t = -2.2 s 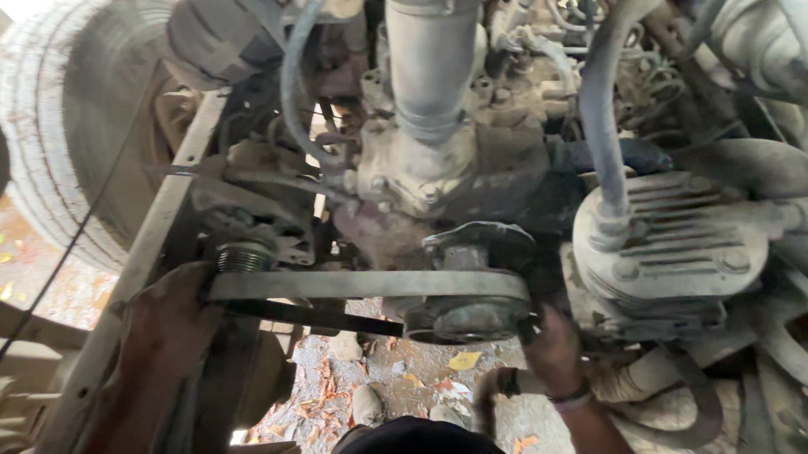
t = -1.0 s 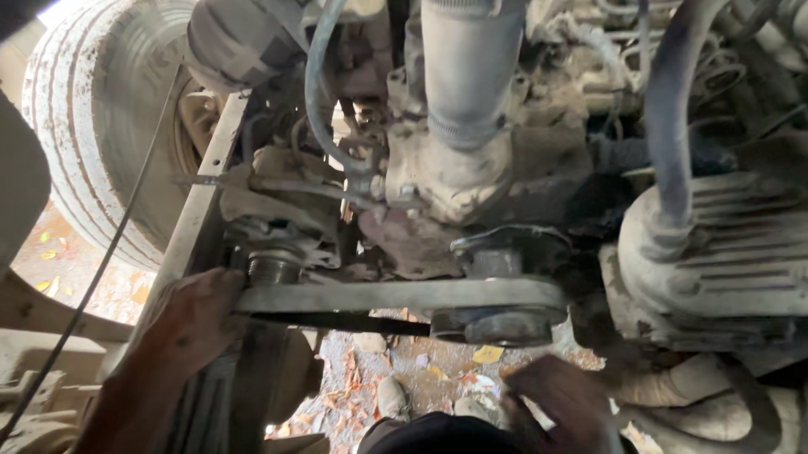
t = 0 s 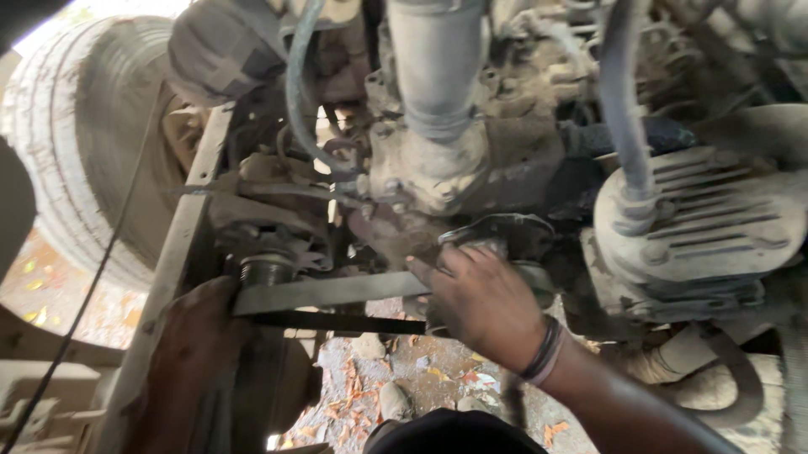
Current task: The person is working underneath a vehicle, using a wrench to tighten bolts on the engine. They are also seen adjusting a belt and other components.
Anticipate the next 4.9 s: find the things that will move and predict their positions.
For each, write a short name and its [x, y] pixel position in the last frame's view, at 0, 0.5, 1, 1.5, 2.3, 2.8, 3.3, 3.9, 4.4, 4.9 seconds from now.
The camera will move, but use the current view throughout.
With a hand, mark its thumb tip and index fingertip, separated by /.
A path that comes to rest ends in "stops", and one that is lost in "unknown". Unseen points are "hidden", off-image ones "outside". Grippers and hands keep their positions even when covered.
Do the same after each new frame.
grey ribbed drive belt: [376, 286] [382, 289] [374, 279] [381, 322] [394, 316] [389, 330] [386, 325] [382, 325] [377, 335] [392, 330]
left hand: [246, 318]/[230, 278] [245, 335]/[216, 294] [248, 330]/[228, 284] [229, 316]/[219, 291] [242, 324]/[233, 292] [227, 333]/[225, 296] [237, 330]/[234, 280] [222, 326]/[228, 299] [205, 331]/[224, 319] [228, 319]/[269, 309]
right hand: [436, 297]/[416, 261] [551, 311]/[551, 270] [528, 303]/[549, 281] [536, 302]/[553, 279] [541, 325]/[544, 311] [541, 338]/[553, 305] [541, 353]/[557, 315] [538, 357]/[551, 316] [538, 356]/[551, 317] [545, 358]/[553, 319]

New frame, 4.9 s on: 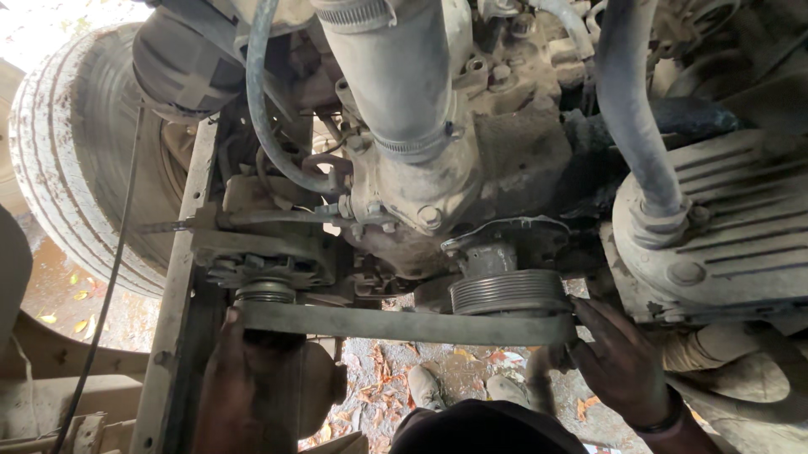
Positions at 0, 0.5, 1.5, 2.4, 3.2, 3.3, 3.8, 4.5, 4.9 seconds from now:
grey ribbed drive belt: [407, 327] [388, 318] [365, 321] [384, 317] [355, 313] [360, 313] [368, 315] [344, 308] [368, 314]
left hand: [238, 331]/[282, 313] [267, 316]/[246, 295] [497, 332]/[502, 288] [523, 309]/[522, 288] [535, 315]/[534, 290] [534, 313]/[536, 288] [527, 319]/[539, 289] [552, 317]/[547, 292] [568, 329]/[572, 295]
right hand: [573, 343]/[580, 302] [565, 334]/[564, 305] [530, 320]/[539, 284] [523, 308]/[535, 275] [510, 301]/[473, 303] [512, 298]/[468, 303] [508, 292]/[475, 295] [462, 319]/[459, 319] [474, 322]/[469, 315]

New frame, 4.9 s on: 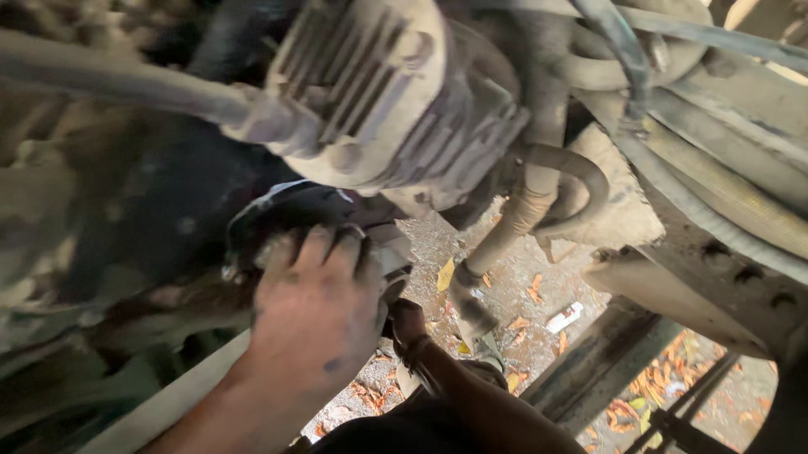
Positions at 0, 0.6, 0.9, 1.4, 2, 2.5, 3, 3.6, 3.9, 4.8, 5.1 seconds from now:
grey ribbed drive belt: [221, 366] [253, 375] [268, 380] [292, 386] [287, 414] [320, 431] [310, 432] [349, 343] [337, 340] outside outside
left hand: [379, 294]/[367, 255] [400, 288]/[405, 263] [402, 274]/[400, 265] [371, 293]/[367, 285] [367, 305]/[359, 310] [384, 320]/[384, 315] [414, 310]/[436, 279] [373, 397]/[293, 357] [358, 397]/[298, 367] [366, 390]/[309, 372] [371, 391]/[350, 326]
right hand: [388, 306]/[380, 301] [375, 305]/[378, 310] [375, 303]/[377, 309] [365, 323]/[369, 326] [374, 344]/[373, 346] [416, 337]/[411, 324] [424, 355]/[425, 341] [421, 312]/[417, 294] [439, 295]/[436, 276] [442, 303]/[436, 266] [438, 296]/[433, 262]

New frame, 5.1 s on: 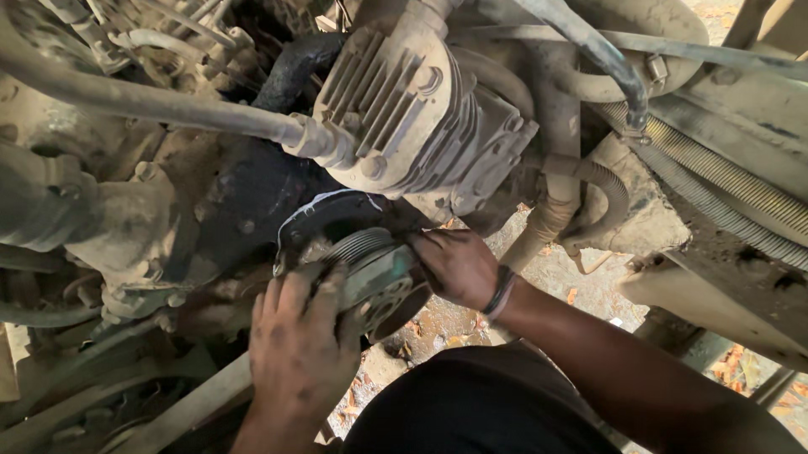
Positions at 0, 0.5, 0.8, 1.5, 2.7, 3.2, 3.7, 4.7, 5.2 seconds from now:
grey ribbed drive belt: [240, 376] [247, 380] [263, 364] [260, 366] [323, 319] [318, 313] [313, 311] [241, 379] [259, 365]
left hand: [355, 314]/[339, 268] [374, 304]/[355, 257] [379, 294]/[357, 259] [377, 297]/[356, 261] [341, 329]/[314, 296] [342, 324]/[309, 316] [335, 309]/[301, 301] [375, 295]/[334, 291] [380, 297]/[317, 252]
right hand: [419, 266]/[410, 238] [421, 268]/[406, 248] [424, 269]/[402, 241] [406, 263]/[396, 249] [392, 281]/[391, 251] [391, 282]/[391, 257] [380, 285]/[381, 263] [417, 261]/[403, 237] [417, 266]/[398, 240]

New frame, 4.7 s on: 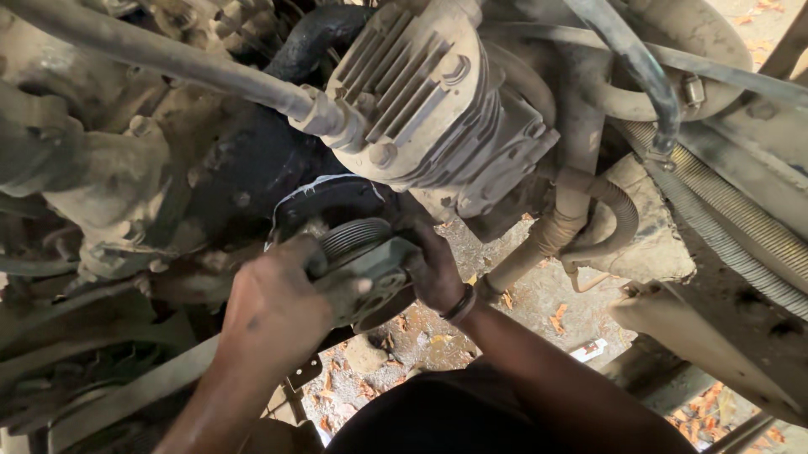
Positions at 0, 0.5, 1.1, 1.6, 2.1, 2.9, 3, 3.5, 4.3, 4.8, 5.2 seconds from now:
grey ribbed drive belt: [212, 356] [233, 343] [232, 336] [205, 342] [211, 330] [223, 315] [224, 319] [214, 325] [223, 325] [247, 332] [251, 331]
large grooved metal pulley: [364, 265] [364, 265] [364, 247] [341, 254] [345, 253] [352, 254] [354, 255] [351, 257] [344, 271] stops
left hand: [361, 285]/[319, 275] [365, 287]/[306, 234] [351, 251]/[338, 241] [305, 303]/[310, 254] [321, 279]/[302, 246] [370, 259]/[330, 213] [375, 252]/[353, 223] [366, 252]/[344, 247] [286, 297]/[262, 266] [207, 379]/[182, 373] [320, 366]/[312, 359]
right hand: [407, 255]/[396, 229] [407, 260]/[390, 231] [403, 253]/[384, 222] [375, 275]/[369, 221] [374, 257]/[377, 218] [392, 248]/[383, 218] [393, 252]/[381, 224] [394, 239]/[377, 221] [434, 254]/[425, 264] [427, 298]/[424, 284] [429, 283]/[433, 279]

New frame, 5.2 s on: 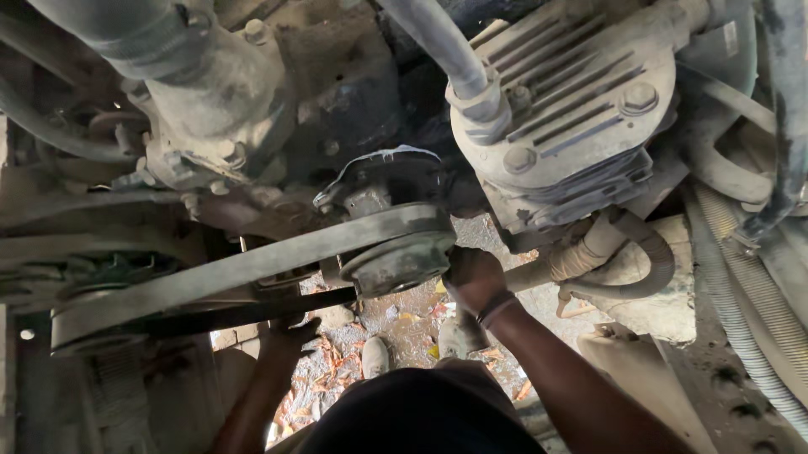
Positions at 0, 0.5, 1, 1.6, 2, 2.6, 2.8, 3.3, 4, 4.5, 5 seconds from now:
grey ribbed drive belt: [250, 266] [251, 260] [271, 257] [261, 258] [259, 256] [263, 243] [256, 240] [259, 241] [274, 263] [269, 267] [273, 297]
large grooved metal pulley: [398, 252] [398, 252] [398, 252] [398, 252] [400, 250] [404, 235] [393, 234] [402, 236] [403, 253] [396, 252] [347, 315]
left hand: [313, 317]/[305, 307] [301, 293]/[302, 287] [70, 359]/[146, 327] [153, 305]/[107, 314] [158, 305]/[96, 313] [105, 318]/[74, 325] [91, 318]/[69, 320] [123, 312]/[61, 309] [127, 309]/[76, 309] [125, 306]/[79, 304] [336, 331]/[302, 311]
right hand: [448, 264]/[453, 261] [447, 271]/[448, 263] [464, 270]/[471, 219] [442, 289]/[482, 222] [379, 290]/[416, 209] [416, 279]/[478, 199] [375, 278]/[389, 203] [409, 259]/[457, 205] [394, 285]/[458, 224] [370, 289]/[400, 224] [416, 320]/[434, 295]

